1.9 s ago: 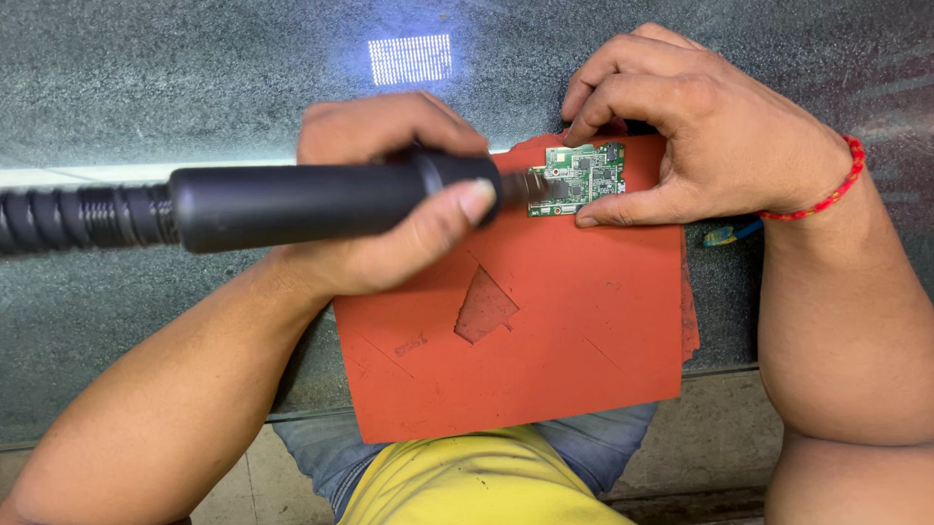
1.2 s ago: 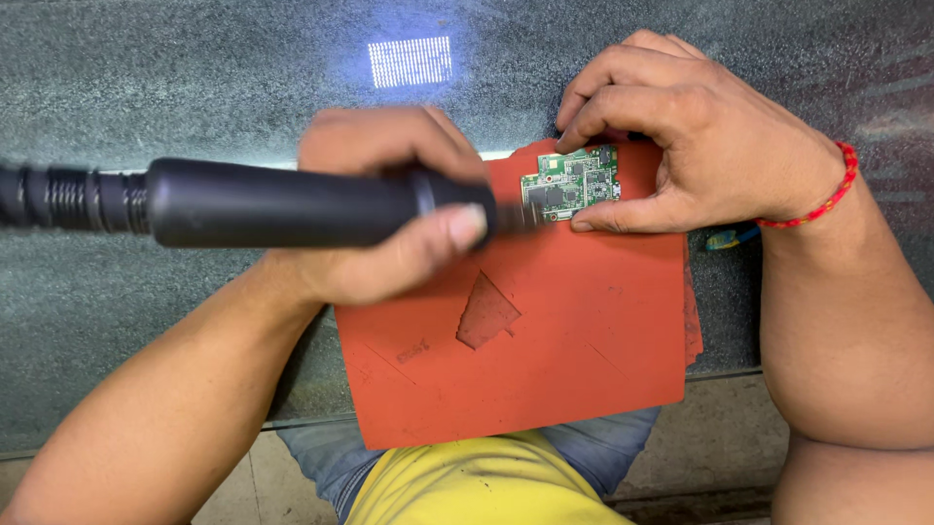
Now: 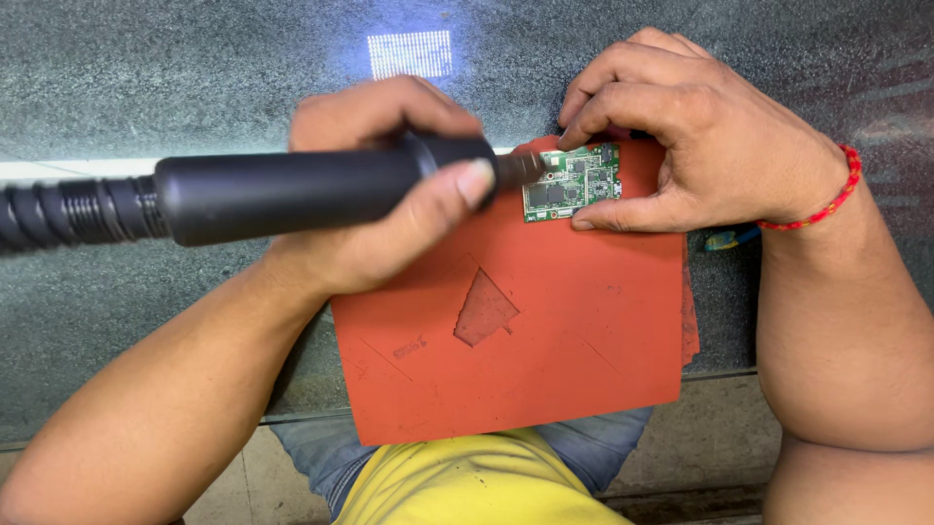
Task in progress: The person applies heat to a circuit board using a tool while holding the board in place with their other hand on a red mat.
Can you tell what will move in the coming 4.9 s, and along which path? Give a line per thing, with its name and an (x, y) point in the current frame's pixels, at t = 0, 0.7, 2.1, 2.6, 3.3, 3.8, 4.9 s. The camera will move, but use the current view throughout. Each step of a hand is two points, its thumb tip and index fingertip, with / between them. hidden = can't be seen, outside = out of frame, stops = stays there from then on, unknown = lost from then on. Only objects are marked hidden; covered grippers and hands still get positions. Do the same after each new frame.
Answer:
black hot air gun: (336, 188) (362, 223) (344, 202) (326, 189) (337, 200) (346, 217) (374, 234)
small green circuit board: (574, 182) (573, 178) (560, 182) (558, 182) (558, 187) (551, 181) (536, 183)
left hand: (465, 169)/(445, 133) (495, 252)/(491, 197) (494, 202)/(466, 168) (461, 166)/(442, 136) (494, 192)/(467, 154) (499, 240)/(482, 195) (497, 246)/(479, 177)
right hand: (587, 222)/(573, 147) (590, 216)/(575, 144) (577, 223)/(564, 147) (578, 223)/(560, 151) (575, 226)/(558, 152) (567, 218)/(556, 146) (587, 214)/(556, 145)

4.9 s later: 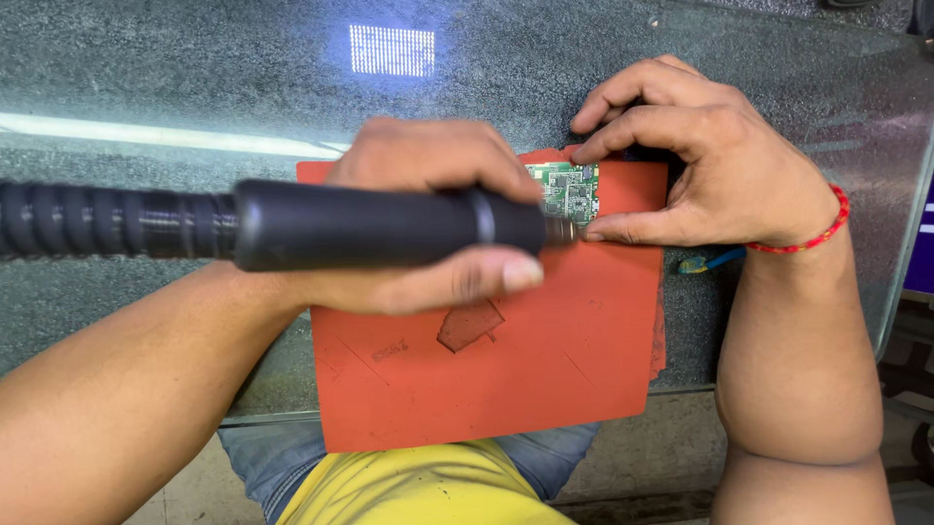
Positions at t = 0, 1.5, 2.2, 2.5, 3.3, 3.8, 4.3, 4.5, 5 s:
black hot air gun: (397, 227) (357, 186) (412, 219) (395, 211) (397, 221) (413, 188) (417, 174) (413, 208) (410, 215)
small green circuit board: (556, 195) (580, 194) (623, 214) (626, 221) (616, 213) (621, 222) (627, 214) (620, 215) (619, 215)
left hand: (528, 262)/(515, 185) (514, 227)/(497, 172) (538, 238)/(527, 171) (529, 257)/(510, 189) (520, 252)/(522, 185) (550, 212)/(519, 160) (541, 190)/(513, 137) (533, 260)/(512, 194) (517, 247)/(510, 177)
right hand: (600, 235)/(585, 161) (592, 237)/(575, 157) (612, 252)/(616, 181) (618, 258)/(621, 184) (619, 253)/(611, 174) (628, 256)/(616, 180) (623, 255)/(614, 179) (618, 251)/(615, 178) (613, 255)/(609, 177)

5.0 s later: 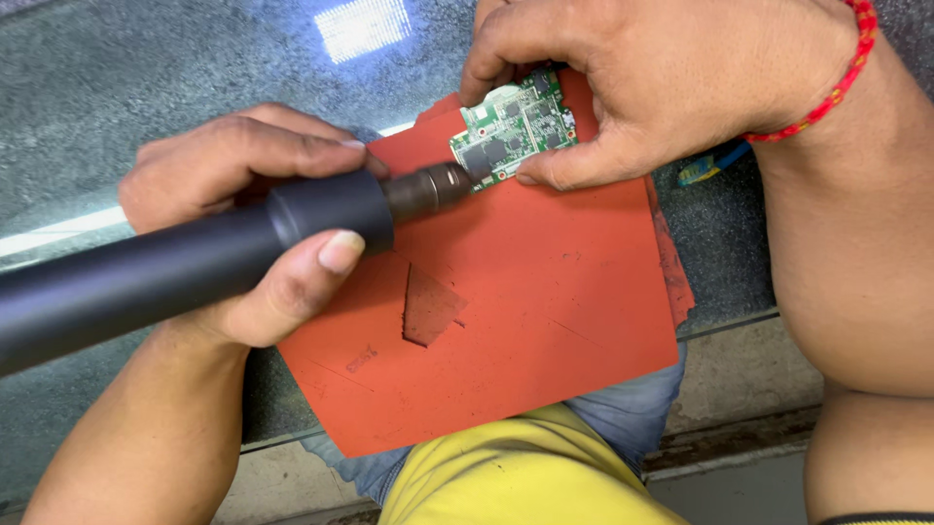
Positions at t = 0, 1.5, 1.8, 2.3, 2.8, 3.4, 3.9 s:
black hot air gun: (197, 262) (205, 239) (217, 239) (228, 224) (213, 236) (202, 236) (235, 257)
small green circuit board: (514, 133) (504, 124) (486, 120) stops
left hand: (341, 241)/(335, 160) (348, 208)/(323, 130) (347, 206)/(319, 132) (360, 205)/(331, 129) (361, 239)/(348, 158) (359, 217)/(329, 163) (369, 253)/(344, 180)
right hand: (530, 180)/(481, 94) (529, 170)/(474, 88) (518, 166)/(461, 94) (516, 160)/(460, 89) stops

